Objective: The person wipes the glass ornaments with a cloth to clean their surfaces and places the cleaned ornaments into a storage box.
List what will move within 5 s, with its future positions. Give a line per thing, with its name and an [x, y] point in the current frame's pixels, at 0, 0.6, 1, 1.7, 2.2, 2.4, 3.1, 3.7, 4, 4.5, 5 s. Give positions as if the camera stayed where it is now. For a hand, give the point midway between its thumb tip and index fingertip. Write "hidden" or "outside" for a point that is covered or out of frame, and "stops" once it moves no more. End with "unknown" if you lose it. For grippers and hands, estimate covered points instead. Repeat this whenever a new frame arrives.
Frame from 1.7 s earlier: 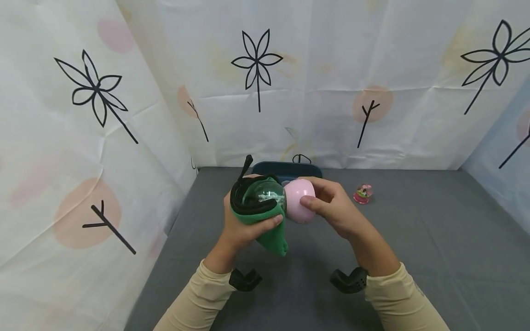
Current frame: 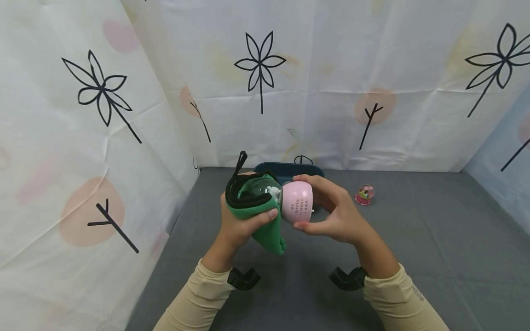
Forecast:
large snow globe with pale pink base: [281, 199] [279, 198] [284, 203] [279, 200] [284, 198] [288, 197] [299, 183] [333, 164] [336, 172] [333, 175] [327, 183]
left hand: [268, 192] [266, 190] [270, 194] [266, 191] [269, 189] [267, 188] [259, 186] [268, 191] [271, 192] stops
right hand: [295, 204] [295, 200] [295, 199] [291, 206] [295, 205] [296, 203] [310, 190] [331, 169] [333, 168] [331, 166] [327, 177]

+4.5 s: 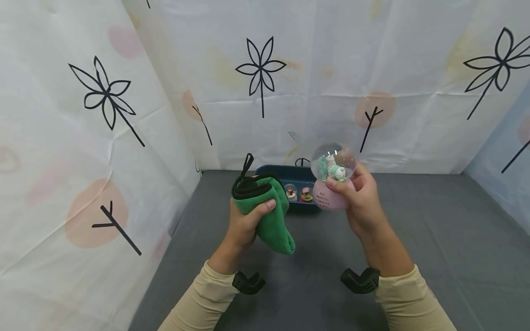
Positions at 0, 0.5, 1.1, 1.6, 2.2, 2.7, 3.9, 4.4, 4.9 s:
large snow globe with pale pink base: [333, 177] [327, 185] [306, 193] [294, 199] [287, 201] stops
right hand: [331, 168] [327, 178] [310, 193] [300, 202] [295, 199] [297, 200] [297, 201] [298, 206] [296, 207]

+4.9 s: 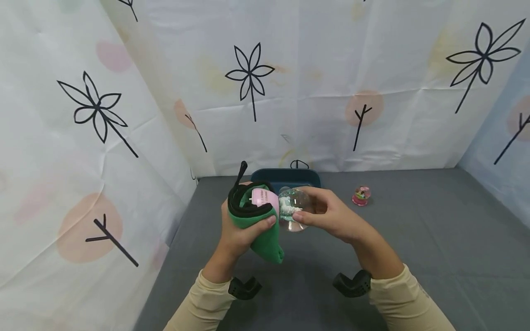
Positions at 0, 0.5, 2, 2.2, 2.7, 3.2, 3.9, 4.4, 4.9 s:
green cloth with black trim: [256, 222] [257, 222] [253, 219] [252, 218] [249, 217] [245, 213] [234, 207] stops
large snow globe with pale pink base: [281, 205] [282, 203] [278, 203] [276, 204] [273, 205] [272, 202] [292, 177] [273, 176] [262, 180]
left hand: [267, 200] [267, 200] [264, 197] [263, 198] [259, 197] [252, 194] [237, 191] [238, 193] [242, 192]
right hand: [289, 209] [286, 210] [286, 202] [284, 204] [280, 210] [280, 210] [302, 179] [273, 172] [262, 178]

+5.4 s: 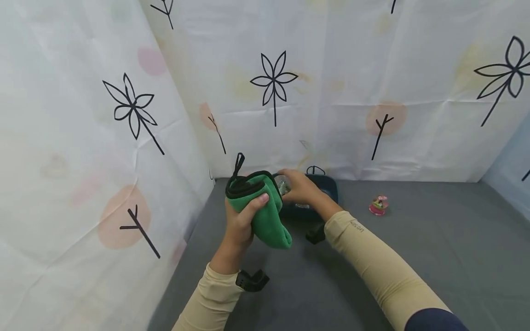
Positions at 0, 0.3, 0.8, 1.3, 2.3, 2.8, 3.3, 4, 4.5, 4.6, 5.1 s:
green cloth with black trim: [258, 206] [261, 207] [263, 207] [262, 207] [268, 208] [269, 209] [270, 208] [269, 212] [273, 215] [273, 215] [278, 220]
small snow globe with bright pink base: [379, 205] [379, 205] [379, 205] [379, 205] [380, 202] [381, 203] [381, 194] [342, 187] [309, 196] [306, 197] [306, 198]
left hand: [265, 190] [269, 190] [269, 190] [269, 190] [272, 189] [275, 191] [277, 192] [276, 192] [282, 194] [283, 195] [291, 202]
right hand: [276, 185] [279, 184] [314, 181] [370, 185] [382, 205] [381, 206] [376, 198] [341, 196] [305, 203] stops

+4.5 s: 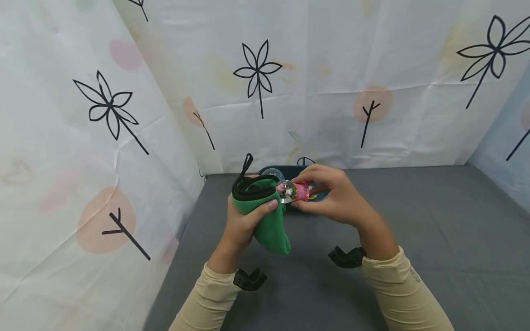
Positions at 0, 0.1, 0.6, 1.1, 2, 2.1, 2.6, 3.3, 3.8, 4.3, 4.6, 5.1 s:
small snow globe with bright pink base: [294, 191] [290, 193] [289, 195] [286, 193] [285, 194] [285, 193] [285, 193] [286, 196] [286, 197] [286, 195] [285, 197] [290, 198]
left hand: [269, 189] [271, 190] [279, 197] stops

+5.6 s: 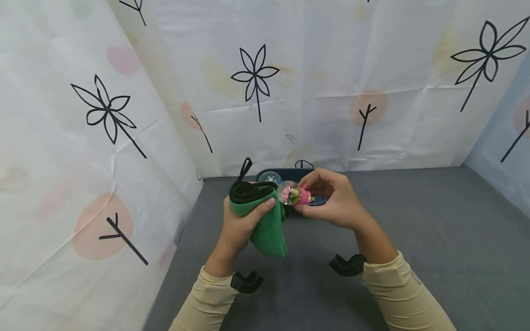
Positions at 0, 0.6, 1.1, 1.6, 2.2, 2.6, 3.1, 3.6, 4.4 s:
small snow globe with bright pink base: [294, 195] [313, 166] [306, 185] [296, 193] [289, 196] [290, 198] [289, 199] [290, 201] [289, 203]
left hand: [269, 195] [272, 196] [272, 196] [274, 197] [273, 198] [276, 198] [273, 197] [276, 201] [277, 208]
right hand: [300, 201] [312, 165] [303, 185] [293, 195] [293, 195] [291, 198] [289, 196] [290, 200] [292, 204]

